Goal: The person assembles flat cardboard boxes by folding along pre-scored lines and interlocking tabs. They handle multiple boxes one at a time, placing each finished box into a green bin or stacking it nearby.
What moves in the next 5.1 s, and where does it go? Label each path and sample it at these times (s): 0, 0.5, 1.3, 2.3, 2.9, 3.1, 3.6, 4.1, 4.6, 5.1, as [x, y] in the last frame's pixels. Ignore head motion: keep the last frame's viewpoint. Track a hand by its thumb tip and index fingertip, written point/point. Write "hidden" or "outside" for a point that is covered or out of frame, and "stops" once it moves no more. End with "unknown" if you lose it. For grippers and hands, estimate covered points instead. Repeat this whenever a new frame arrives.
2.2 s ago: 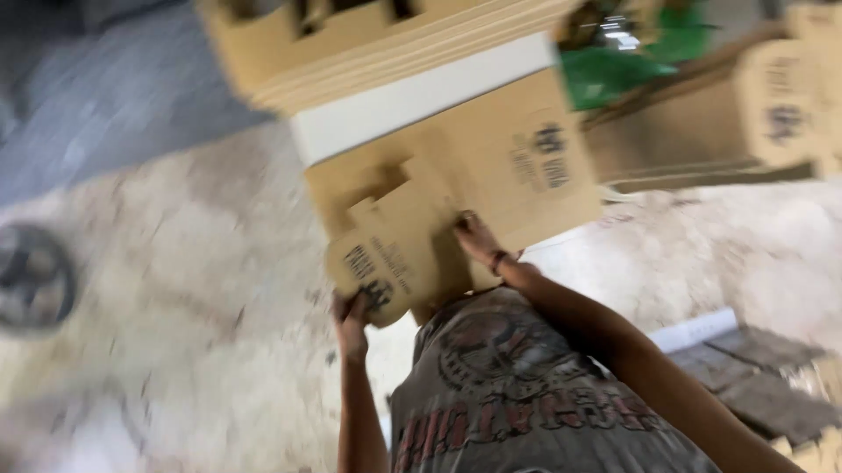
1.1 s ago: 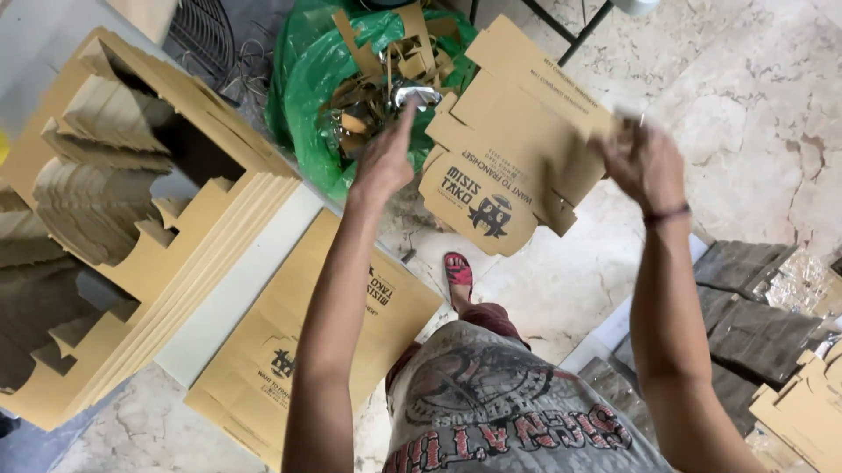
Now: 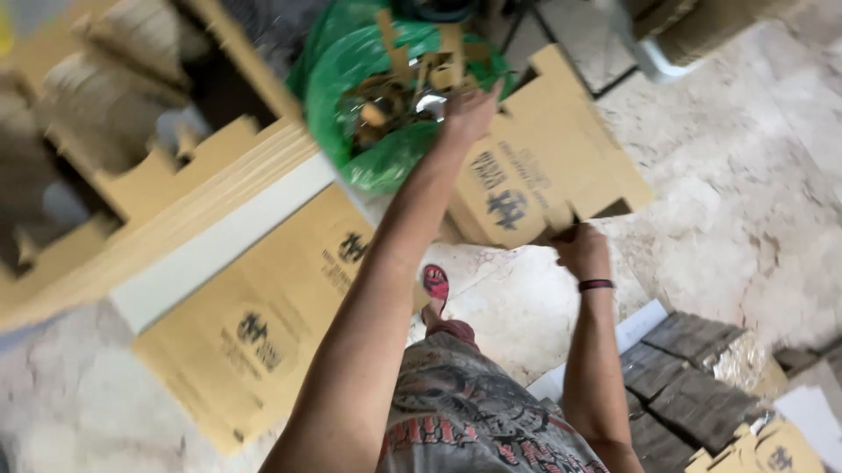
die-cut cardboard box blank: [546, 158] [506, 185] stops
printed cardboard sheet with two box cutouts: [276, 315] [271, 310] [283, 315] [284, 305] [282, 306] [281, 303] [259, 313] stops
left hand: [474, 122]/[493, 83] [214, 375]/[192, 382] [170, 387]/[148, 376] [169, 323]/[164, 323] [158, 322]/[163, 324] [156, 323]/[157, 320] [117, 328]/[138, 319] [176, 383]/[182, 384] [198, 419]/[204, 419] [206, 437]/[212, 438]
right hand: [547, 241]/[558, 242] [422, 271]/[432, 264] [444, 274]/[447, 269] [436, 280]/[440, 271] [432, 281]/[439, 269] [437, 285]/[441, 278] [419, 291]/[451, 284] [377, 321]/[391, 325] [377, 324]/[381, 333] [374, 323]/[374, 336]

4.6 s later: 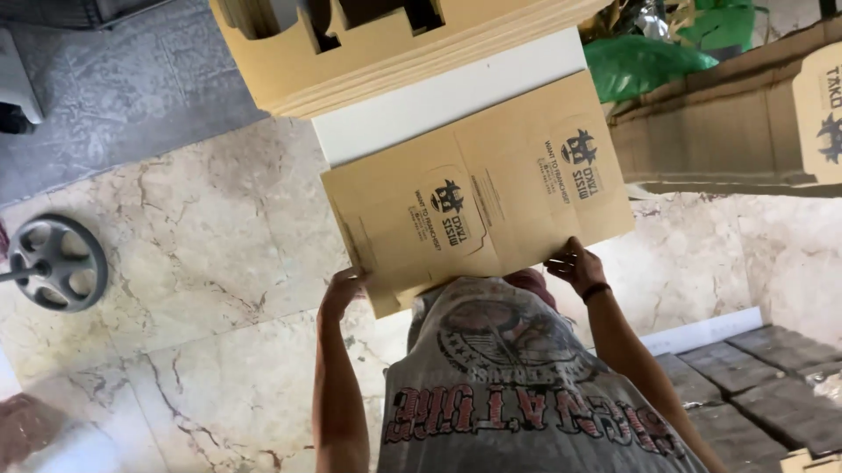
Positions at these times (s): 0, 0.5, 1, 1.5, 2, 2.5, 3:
printed cardboard sheet with two box cutouts: [476, 192] [472, 187] [470, 184] [474, 193] [473, 211] [480, 221] [478, 223]
left hand: [373, 269]/[368, 272] [376, 288]/[371, 292] [373, 287]/[367, 282] [365, 284]/[358, 277] [378, 313]/[369, 301] [418, 260]/[394, 239] [589, 215]/[567, 165]
right hand: [568, 235]/[561, 245] [563, 234]/[554, 246] [535, 254]/[530, 272] [571, 218]/[557, 217] [602, 249]/[588, 246] [599, 218]/[598, 224] [586, 213]/[600, 219]

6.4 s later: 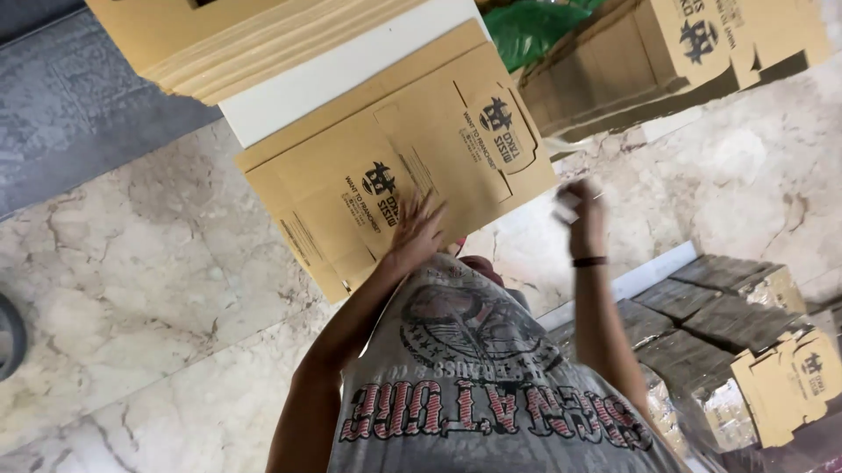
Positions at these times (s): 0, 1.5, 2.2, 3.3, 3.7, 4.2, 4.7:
printed cardboard sheet with two box cutouts: [405, 173] [418, 162] [426, 161] [425, 161] [429, 160] [430, 163] [425, 166]
left hand: [444, 234]/[449, 204] [434, 225]/[467, 183] [464, 186]/[488, 166] [487, 184]/[500, 141] [494, 182]/[502, 138] [481, 182]/[500, 142] [424, 152]/[421, 109]
right hand: [590, 182]/[573, 184] [450, 219]/[447, 235] [485, 209]/[471, 223] [495, 190]/[486, 197] [496, 190]/[492, 200] [490, 209]/[481, 224] [473, 222]/[467, 238]

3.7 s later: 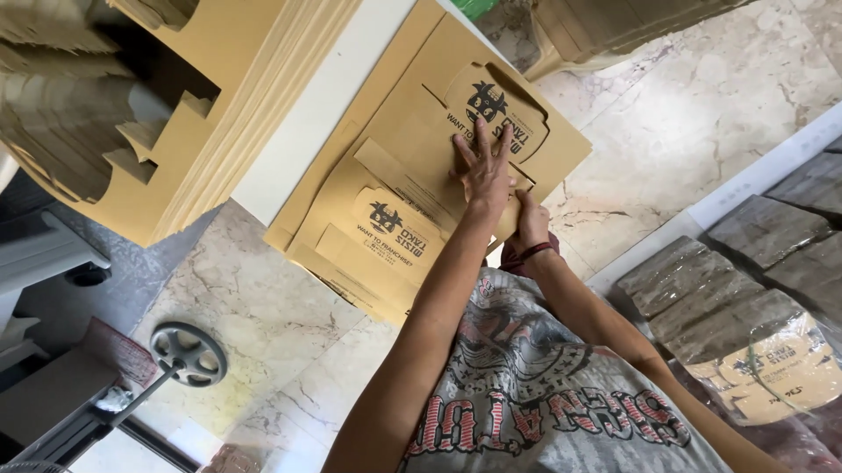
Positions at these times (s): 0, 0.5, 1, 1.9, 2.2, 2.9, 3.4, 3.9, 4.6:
printed cardboard sheet with two box cutouts: [432, 181] [436, 178] [428, 191] [422, 224] [421, 217] [420, 219] [416, 219] [417, 214] [418, 206]
left hand: [512, 177]/[506, 126] [497, 179]/[505, 129] [423, 177]/[399, 141] [356, 271]/[338, 238] [400, 315]/[398, 267] [392, 301]/[391, 254] [399, 285]/[386, 246] [442, 275]/[410, 226] [402, 290]/[411, 253]
right hand: [515, 190]/[515, 200] [518, 203]/[513, 221] [496, 236]/[497, 250] [392, 340]/[400, 347] [400, 334]/[409, 342] [397, 335]/[404, 349] [409, 329]/[416, 321] [428, 290]/[439, 310] [427, 286]/[426, 294]

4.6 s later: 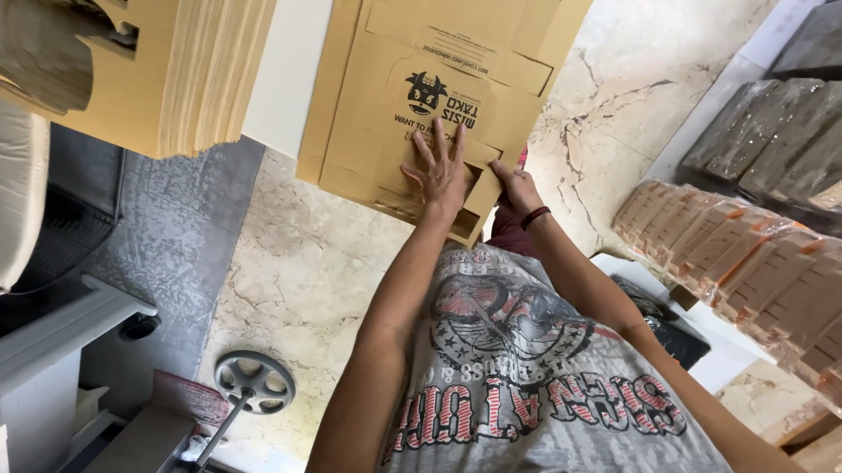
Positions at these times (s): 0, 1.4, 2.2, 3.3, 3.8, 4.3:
printed cardboard sheet with two box cutouts: [454, 66] [460, 58] [474, 40] outside [459, 83] [443, 61]
left hand: [460, 185]/[461, 126] [457, 148]/[483, 120] outside [503, 24]/outside [478, 185]/[491, 171] [520, 145]/[530, 144]
right hand: [489, 161]/[490, 178] [496, 149]/[490, 170] [463, 181]/[483, 173] [658, 147]/[658, 135] outside outside

